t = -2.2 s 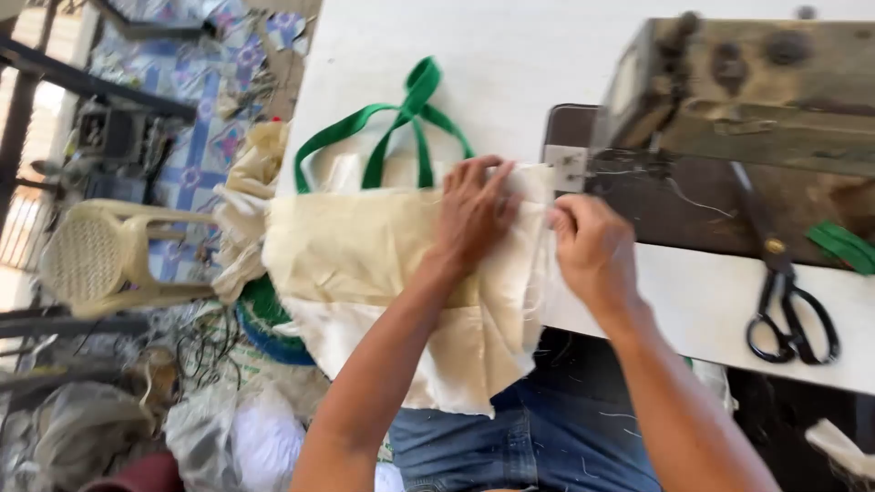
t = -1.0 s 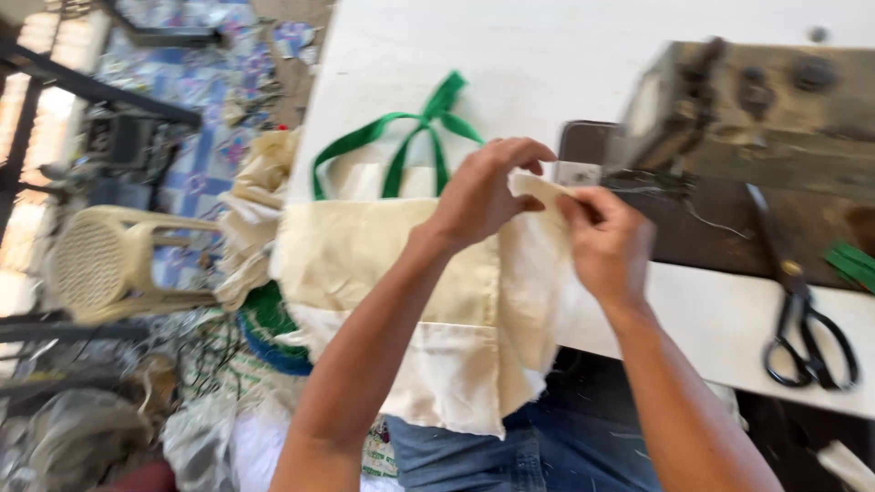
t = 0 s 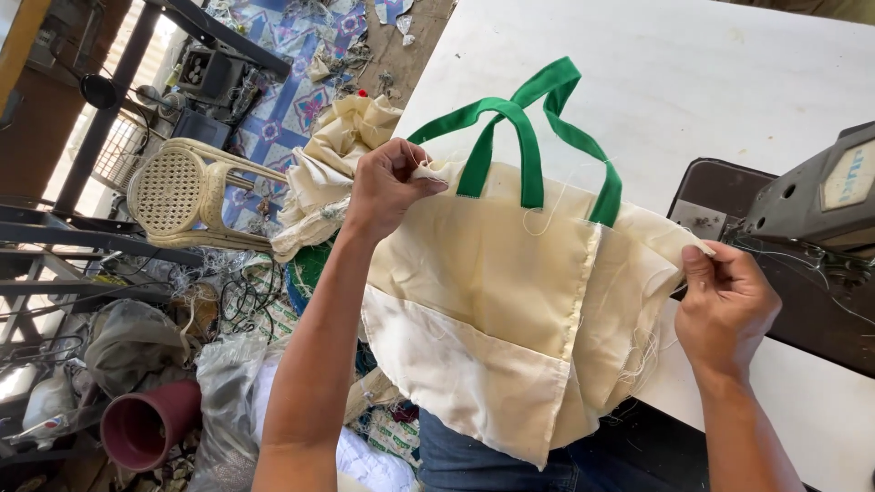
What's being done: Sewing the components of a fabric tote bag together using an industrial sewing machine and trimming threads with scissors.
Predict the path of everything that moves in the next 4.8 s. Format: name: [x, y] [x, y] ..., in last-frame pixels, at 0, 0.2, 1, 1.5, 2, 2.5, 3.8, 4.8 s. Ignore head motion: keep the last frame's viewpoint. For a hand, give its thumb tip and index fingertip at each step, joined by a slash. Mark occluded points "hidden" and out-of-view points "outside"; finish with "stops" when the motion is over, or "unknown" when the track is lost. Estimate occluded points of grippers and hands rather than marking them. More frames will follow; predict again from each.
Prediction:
cream tote bag with green handles: [509, 294] [510, 291] [511, 281] [515, 286] [510, 275] [524, 275] [530, 296] [533, 301]
left hand: [447, 184]/[426, 168] [442, 172]/[430, 137] [452, 162]/[440, 130] [672, 203]/[677, 206] [640, 179]/[638, 183] [638, 170]/[641, 178] [721, 263]/[713, 266] [694, 270]/[706, 259]
right hand: [690, 247]/[700, 245] [697, 243]/[704, 244] [697, 224]/[684, 235] [662, 261]/[669, 238] [598, 436]/[618, 408] [600, 422]/[605, 407] [767, 273]/[783, 279] [739, 288]/[734, 269]

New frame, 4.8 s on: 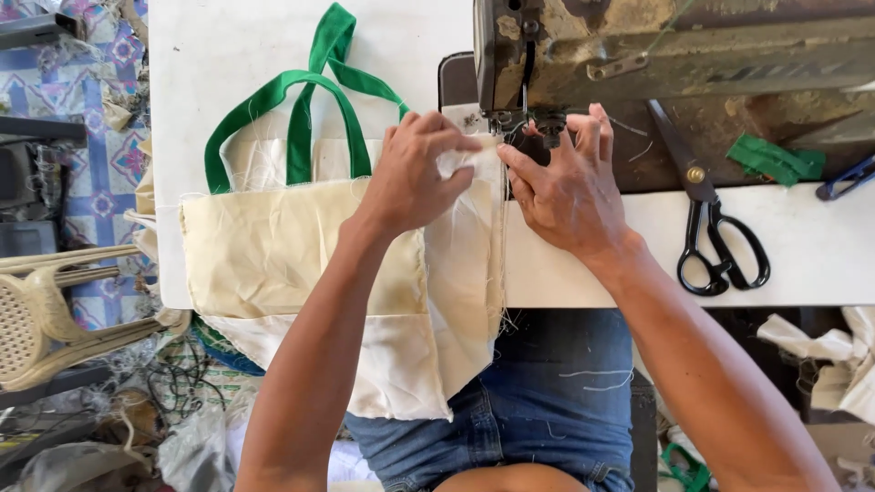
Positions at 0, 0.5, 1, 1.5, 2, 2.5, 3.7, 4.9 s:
cream tote bag with green handles: [342, 271] [358, 269] [362, 247] [361, 247] [369, 254] [364, 257] [361, 274] [345, 254]
left hand: [472, 168]/[477, 153] [490, 164]/[495, 170] [480, 137]/[471, 138] [473, 135]/[467, 148] [480, 141]/[486, 148] [480, 140]/[484, 150] [478, 142]/[477, 141] [472, 135]/[468, 132]
right hand: [512, 168]/[502, 151] [518, 170]/[506, 154] [520, 169]/[506, 149] [516, 330]/[520, 335] [473, 362]/[464, 337] [455, 369]/[471, 371] [496, 220]/[505, 191] [480, 197]/[493, 151]

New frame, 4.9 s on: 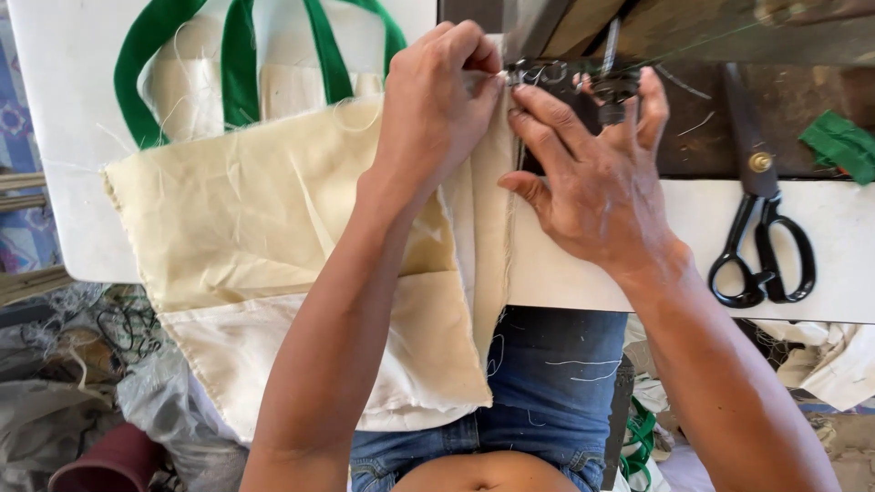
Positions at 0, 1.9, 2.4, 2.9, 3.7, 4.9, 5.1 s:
cream tote bag with green handles: [308, 239] [330, 245] [328, 241] [330, 253] [359, 290] [369, 263] [376, 277]
left hand: [489, 80]/[484, 77] [508, 131]/[517, 118] [507, 135]/[518, 121] [516, 178]/[519, 130] [476, 430]/[446, 424] [474, 410]/[476, 424] [475, 427]/[471, 429]

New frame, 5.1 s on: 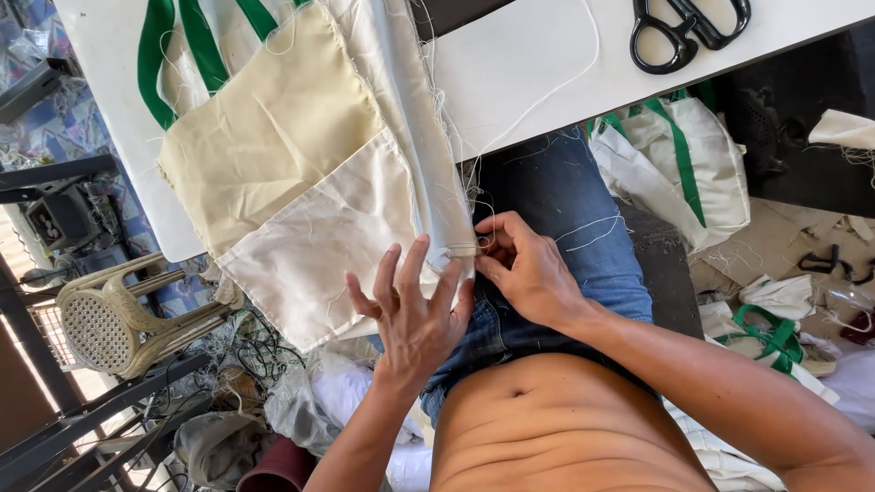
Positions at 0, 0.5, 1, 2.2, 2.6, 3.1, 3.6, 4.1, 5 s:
cream tote bag with green handles: [325, 157] [320, 154] [300, 160] [290, 156] [286, 165] [284, 157] [279, 165] [273, 170] [261, 177]
long white string: [581, 75] [581, 75] [581, 75] [581, 75] [581, 75] [581, 75] [581, 75] [581, 75] [483, 105]
left hand: [460, 274]/[453, 272] [432, 289]/[422, 301] [395, 299]/[397, 341] [417, 272]/[410, 277] [409, 275]/[410, 282] [394, 284]/[392, 276] [386, 283]/[391, 274] [380, 284]/[389, 273] [358, 282]/[361, 284]
right hand: [478, 262]/[476, 230] [449, 281]/[456, 248] [435, 290]/[443, 255] [423, 283]/[411, 278] [430, 293]/[418, 246] [404, 264]/[408, 258] [391, 267]/[397, 274] [392, 263]/[400, 285] [393, 225]/[407, 239]

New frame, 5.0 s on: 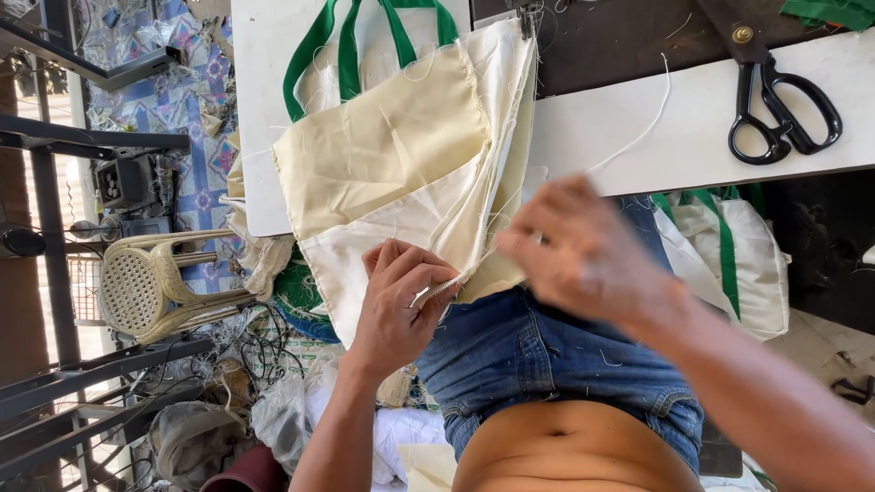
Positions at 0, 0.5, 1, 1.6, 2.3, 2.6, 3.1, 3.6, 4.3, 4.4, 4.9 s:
cream tote bag with green handles: [403, 171] [397, 169] [394, 180] [383, 181] [379, 184] [379, 179] [383, 179] [387, 171] [385, 180] stops
long white string: [622, 150] [640, 136] [716, 120] [683, 138] stops
left hand: [458, 279]/[458, 282] [455, 281]/[451, 281] [446, 281]/[444, 282] [444, 283]/[440, 284] [437, 282]/[442, 287] [461, 285]/[446, 291] [475, 297]/[438, 257] [435, 273]/[450, 276] [429, 268]/[449, 274] [435, 269]/[449, 270] [439, 273]/[447, 275]
right hand: [510, 235]/[517, 250] [492, 267]/[492, 201] [866, 101]/[817, 100] [440, 265]/[439, 270] [440, 265]/[452, 273] [443, 263]/[449, 266] [442, 266]/[451, 268] [479, 287]/[469, 252] [462, 280]/[466, 284] [460, 268]/[461, 283] [438, 260]/[450, 272]

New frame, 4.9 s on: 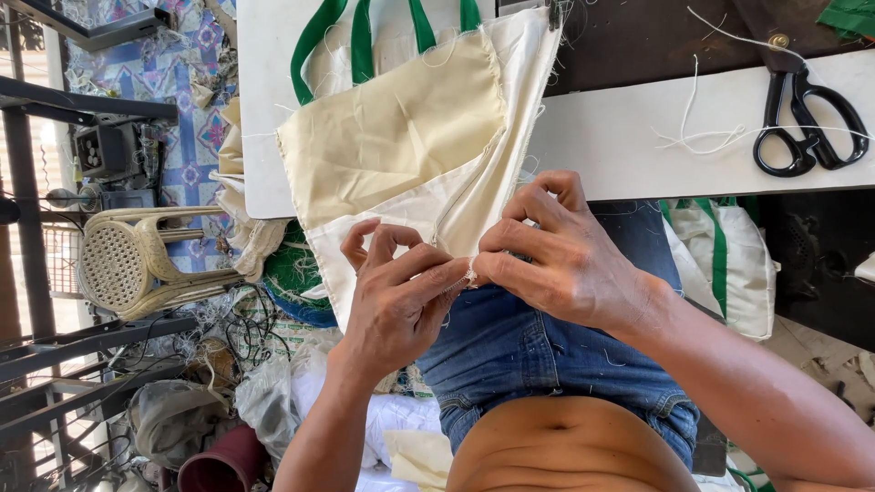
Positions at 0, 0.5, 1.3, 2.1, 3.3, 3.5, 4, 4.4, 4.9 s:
cream tote bag with green handles: [410, 164] [412, 161] [415, 153] [419, 117] [409, 124] [409, 120] [407, 120] [410, 118] [431, 152]
left hand: [463, 267]/[473, 270] [486, 281]/[470, 287] [472, 259]/[478, 270] [397, 197]/[402, 216] [428, 215]/[426, 239] [431, 217]/[432, 237] [454, 225]/[450, 246] [465, 228]/[469, 244] [547, 203]/[539, 225]
right hand: [470, 255]/[480, 268] [475, 253]/[475, 262] [543, 169]/[537, 94] [585, 268]/[644, 228] [520, 99]/[531, 92] [517, 89]/[528, 87] [514, 85]/[529, 68] [535, 65]/[512, 84] [564, 125]/[559, 135]

